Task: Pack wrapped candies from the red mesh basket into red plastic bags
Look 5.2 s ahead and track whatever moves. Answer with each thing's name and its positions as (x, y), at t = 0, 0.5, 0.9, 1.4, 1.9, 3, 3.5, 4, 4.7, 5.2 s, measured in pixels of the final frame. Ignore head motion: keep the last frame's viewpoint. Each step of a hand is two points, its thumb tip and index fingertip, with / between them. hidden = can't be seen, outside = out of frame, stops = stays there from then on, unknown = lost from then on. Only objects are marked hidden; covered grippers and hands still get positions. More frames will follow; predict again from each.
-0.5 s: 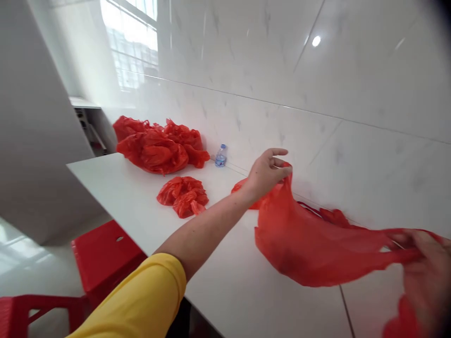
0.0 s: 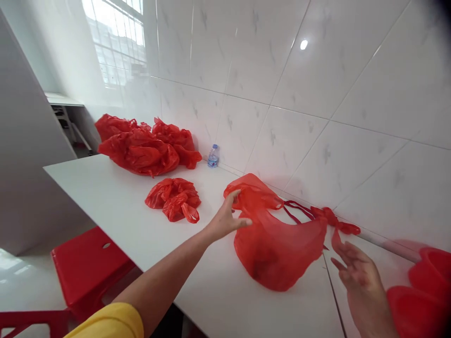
red plastic bag with candies: (276, 252) (266, 250) (269, 237) (267, 241) (263, 246) (263, 253) (269, 258) (266, 257) stops
left hand: (253, 221)/(241, 190) (264, 232)/(265, 223) (248, 214)/(250, 215) (249, 214)/(256, 220) (256, 221)/(259, 223) (269, 233)/(270, 234) (277, 262)/(271, 223) (265, 226)/(273, 241) (270, 240)/(270, 237) (260, 241)/(260, 239)
right hand: (337, 263)/(344, 243) (279, 240)/(280, 231) (304, 241)/(294, 233) (291, 238)/(284, 233) (283, 237)/(275, 230) (274, 238)/(268, 235) unknown

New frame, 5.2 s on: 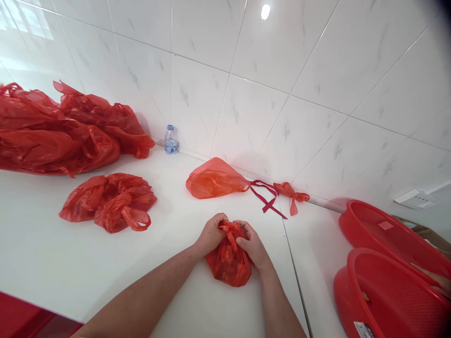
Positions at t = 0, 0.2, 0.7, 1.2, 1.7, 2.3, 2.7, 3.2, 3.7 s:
red plastic bag with candies: (230, 257) (230, 257) (231, 256) (233, 258) (234, 255) (234, 238) (238, 248) (177, 217) (123, 190)
left hand: (228, 232)/(227, 230) (225, 233)/(227, 229) (233, 226)/(235, 230) (236, 232)/(241, 234) (231, 223)/(238, 223) (216, 211)/(220, 216) (240, 249)/(241, 219) unknown
right hand: (236, 238)/(234, 224) (230, 246)/(232, 224) (235, 231)/(237, 229) (240, 232)/(241, 224) (258, 227)/(262, 223) (271, 226)/(277, 226) (246, 229)/(244, 233) (251, 223)/(246, 224) (250, 225)/(244, 225)

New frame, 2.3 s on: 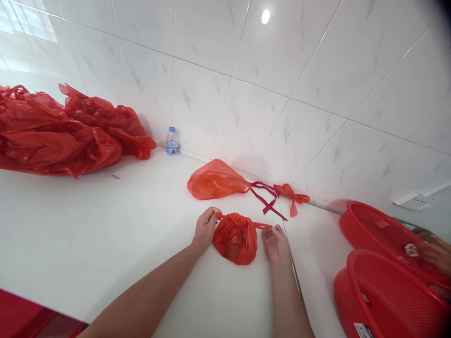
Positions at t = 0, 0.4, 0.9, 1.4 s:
red plastic bag with candies: (235, 238) (240, 248) (179, 217) (127, 190)
left hand: (218, 212)/(221, 217) (241, 250)/(242, 220) unknown
right hand: (272, 228)/(277, 227) (247, 230)/(245, 234) (252, 224)/(247, 225) (250, 226)/(245, 226)

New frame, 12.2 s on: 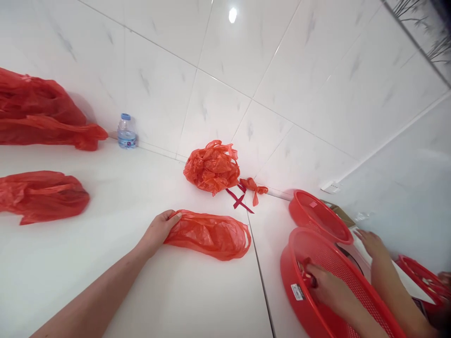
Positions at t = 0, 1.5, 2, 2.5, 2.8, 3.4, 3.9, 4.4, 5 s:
red plastic bag: (209, 235) (202, 235) (205, 236) (206, 237) (202, 238) (197, 239) (208, 232) (207, 240) (211, 230)
handful of wrapped candies: (307, 272) (217, 237) (217, 237) (217, 237) (217, 237) (217, 237) (217, 237) (217, 237) hidden
small handful of wrapped candies: hidden hidden hidden (304, 241) (230, 236) (211, 240) (211, 240) (211, 240) hidden
left hand: (184, 213)/(177, 224) (184, 213)/(180, 223) (185, 213)/(180, 224) (182, 213)/(177, 223) (181, 214)/(176, 223) (179, 213)/(175, 222) (174, 208)/(173, 216) (178, 210)/(175, 215) (165, 200)/(170, 184)
right hand: (310, 281)/(308, 280) (289, 251)/(286, 242) unknown

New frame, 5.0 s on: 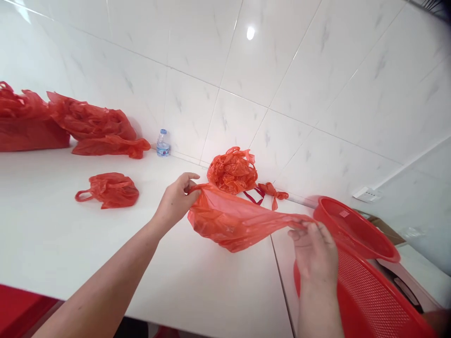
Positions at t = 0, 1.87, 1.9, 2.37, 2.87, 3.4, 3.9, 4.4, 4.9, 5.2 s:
red plastic bag: (233, 221) (227, 228) (229, 227) (230, 229) (226, 233) (232, 237) (232, 240) (234, 243) (241, 245) (240, 241)
left hand: (197, 194)/(199, 182) (213, 206)/(210, 211) (214, 204)/(212, 209) (226, 211)/(225, 216) unknown
right hand: (304, 223)/(300, 224) (256, 218)/(252, 214) (261, 216)/(256, 212) (248, 211)/(245, 216) (229, 220)/(227, 208) (235, 215)/(234, 221) (234, 224)/(233, 211) (235, 228)/(234, 211) (242, 221)/(239, 218) (248, 220)/(243, 212)

